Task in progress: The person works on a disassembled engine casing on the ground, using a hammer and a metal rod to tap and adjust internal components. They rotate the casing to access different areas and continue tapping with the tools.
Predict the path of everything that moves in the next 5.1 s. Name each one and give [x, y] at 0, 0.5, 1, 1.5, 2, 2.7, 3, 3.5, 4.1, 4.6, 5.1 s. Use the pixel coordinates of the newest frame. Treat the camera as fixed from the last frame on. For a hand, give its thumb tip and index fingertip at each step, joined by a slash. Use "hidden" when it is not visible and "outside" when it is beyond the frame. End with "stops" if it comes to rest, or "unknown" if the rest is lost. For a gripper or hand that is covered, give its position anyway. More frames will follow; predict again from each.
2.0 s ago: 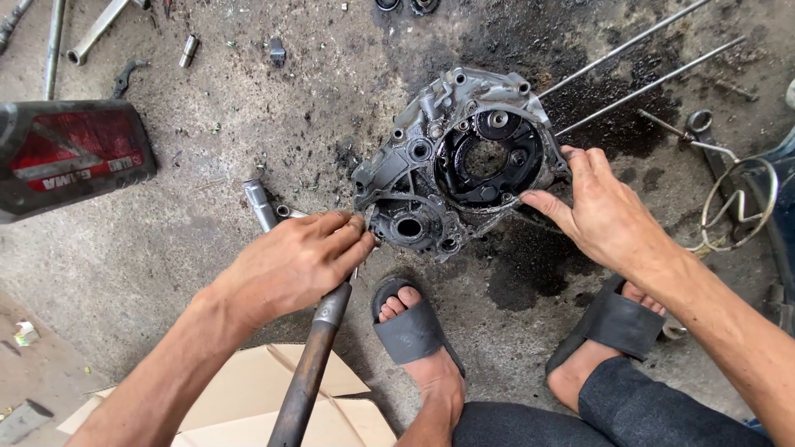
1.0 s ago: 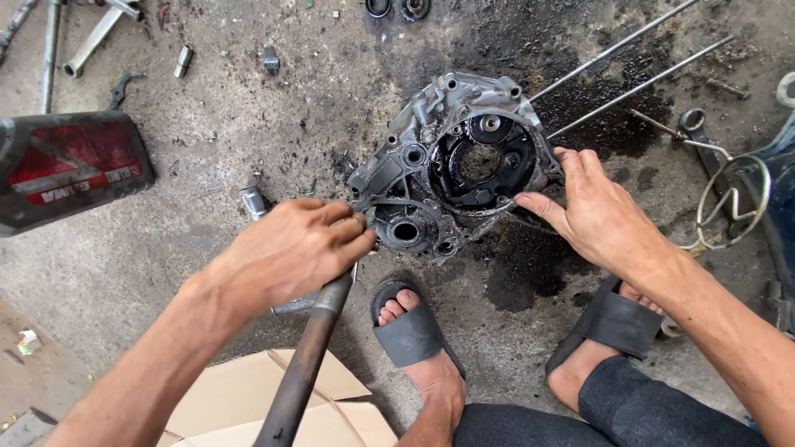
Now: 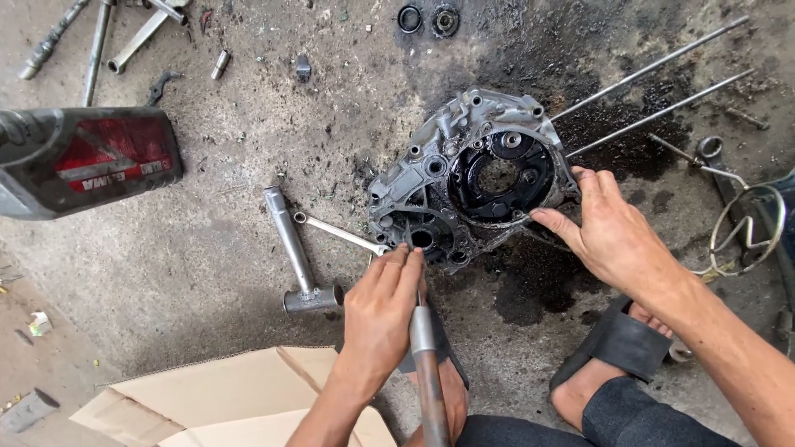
long screwdriver with rusty metal handle: [425, 354] [360, 340] [365, 347] [324, 330] [330, 342] [384, 345] [334, 301] [331, 308] [324, 315] [342, 328] [363, 348]
left hand: [418, 272]/[417, 249] [379, 263]/[391, 246] [378, 264]/[386, 249] [376, 257]/[381, 252] [380, 260]/[383, 256] [414, 269]/[418, 254] [392, 241]/[400, 229] [388, 257]/[404, 239] [381, 269]/[398, 252] [396, 253]/[400, 247] [394, 261]/[394, 254]

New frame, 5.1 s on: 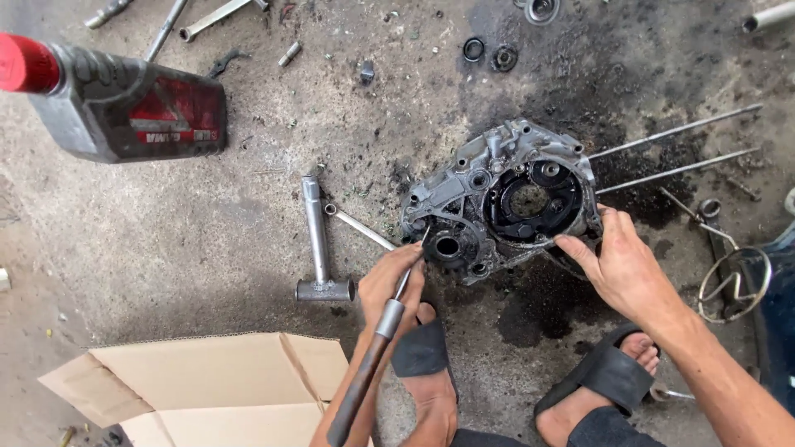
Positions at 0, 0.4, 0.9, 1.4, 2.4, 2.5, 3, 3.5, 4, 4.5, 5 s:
long screwdriver with rusty metal handle: [380, 339] [434, 358] [427, 358] [363, 310] [354, 307] [372, 318] [391, 338] [369, 309] [384, 309] [362, 304] [359, 302]
left hand: [421, 261]/[423, 254] [454, 275]/[459, 268] [452, 272]/[454, 262] [425, 250]/[429, 238] [421, 253]/[428, 245] [429, 257]/[436, 251] [438, 265]/[443, 252] [424, 241]/[424, 229] [434, 234]/[434, 225] [417, 238]/[419, 230] [421, 236]/[421, 229]

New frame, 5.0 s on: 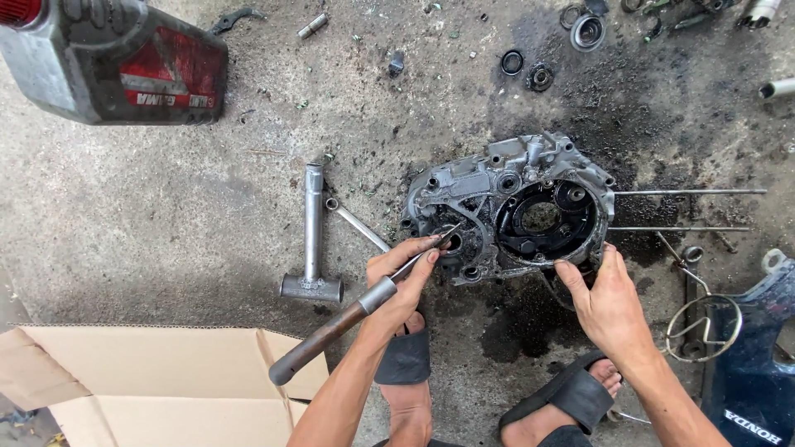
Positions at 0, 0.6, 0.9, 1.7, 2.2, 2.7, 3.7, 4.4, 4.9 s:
long screwdriver with rusty metal handle: [360, 310] [348, 303] [366, 306] [368, 309] [355, 302] [333, 283] [366, 293] [384, 309] [377, 298]
left hand: [434, 249]/[435, 242] [426, 249]/[429, 237] [440, 246]/[444, 236] [442, 243]/[447, 238] [419, 229]/[426, 229] [433, 229]/[434, 226] [448, 224]/[447, 222] [454, 238]/[463, 248] [449, 242]/[456, 238]

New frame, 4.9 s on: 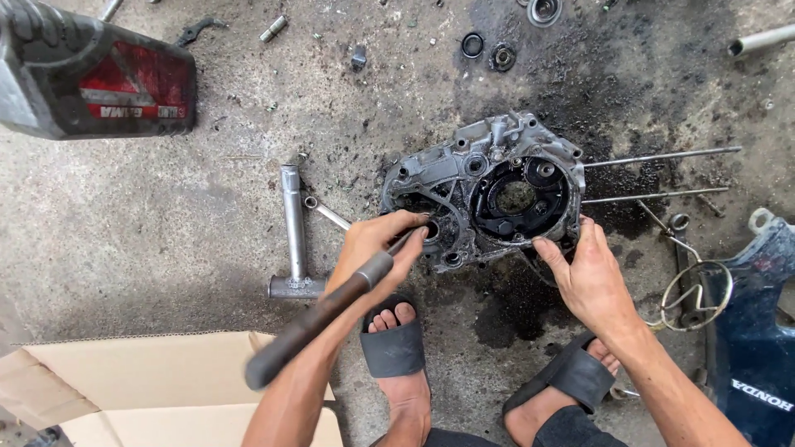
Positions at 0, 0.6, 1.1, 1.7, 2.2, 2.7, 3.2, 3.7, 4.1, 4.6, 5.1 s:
long screwdriver with rusty metal handle: [354, 287] [366, 259] [355, 244] [305, 305] [276, 218] [280, 206] [269, 216] [292, 294] [268, 257] [368, 321] [380, 365]
left hand: [421, 227]/[429, 223] [412, 222]/[419, 223] [419, 216]/[429, 215] [384, 239]/[385, 226] [380, 223]/[388, 209] [380, 217]/[389, 210] [376, 222]/[383, 208] [378, 235]/[381, 223] [373, 247]/[379, 232] [424, 259]/[427, 263] [440, 301]/[440, 271]
right hand: [536, 239]/[572, 221] [537, 236]/[570, 222] [536, 237]/[570, 221] [541, 241]/[582, 223] [540, 242]/[596, 219] [540, 242]/[596, 218] [541, 243]/[590, 221] [539, 242]/[592, 217] [538, 240]/[579, 220] [536, 235]/[570, 221] [540, 234]/[572, 218]

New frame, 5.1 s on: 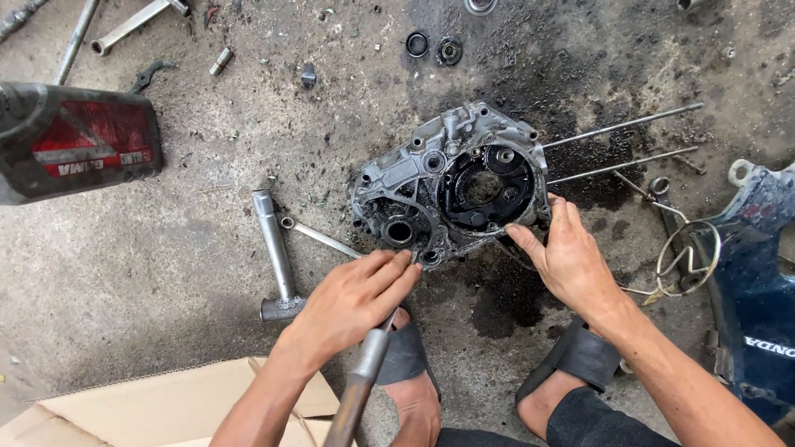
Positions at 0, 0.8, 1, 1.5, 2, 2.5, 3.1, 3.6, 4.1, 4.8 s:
long screwdriver with rusty metal handle: [361, 376] [410, 366] [413, 371] [422, 375] [364, 355] [366, 190] [336, 314] [253, 343] [294, 308] [297, 302]
left hand: [412, 304]/[413, 273] [414, 275]/[420, 261] [419, 277]/[426, 262] [415, 279]/[421, 267] [405, 255]/[413, 248] [394, 242]/[396, 246] [399, 258]/[400, 256] [337, 273]/[347, 259] [335, 239]/[328, 223] [342, 233]/[332, 220]
right hand: [512, 220]/[545, 198] [512, 218]/[547, 196] [512, 220]/[546, 197] [511, 219]/[548, 197] [505, 222]/[541, 195] [501, 222]/[539, 197] [504, 229]/[535, 207] [507, 226]/[548, 204] [509, 224]/[546, 201] [508, 225]/[567, 190]

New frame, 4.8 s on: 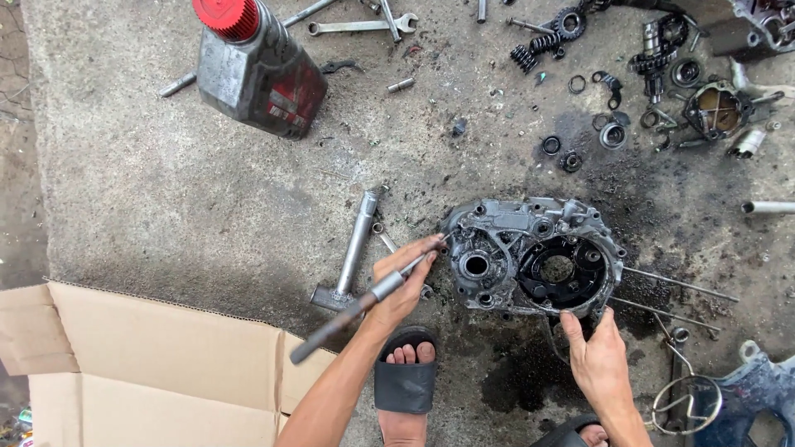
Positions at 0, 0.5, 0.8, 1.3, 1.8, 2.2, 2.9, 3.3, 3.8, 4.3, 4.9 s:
long screwdriver with rusty metal handle: [370, 299] [347, 340] [361, 316] [370, 325] [432, 323] [335, 229] [396, 292] [398, 292] [425, 288] [334, 282] [382, 303]
left hand: [434, 258]/[434, 244] [398, 275]/[398, 253] [419, 273]/[423, 258] [420, 275]/[427, 266] [427, 279]/[439, 269] [414, 234]/[412, 231] [436, 253]/[442, 252] [435, 253]/[445, 252] [444, 250]/[450, 248] [419, 244]/[418, 241] [438, 256]/[444, 251]
right hand: [565, 313]/[612, 306] [562, 313]/[579, 305] [564, 311]/[580, 302] [564, 312]/[579, 307] [566, 311]/[582, 301] [566, 310]/[590, 304] stops

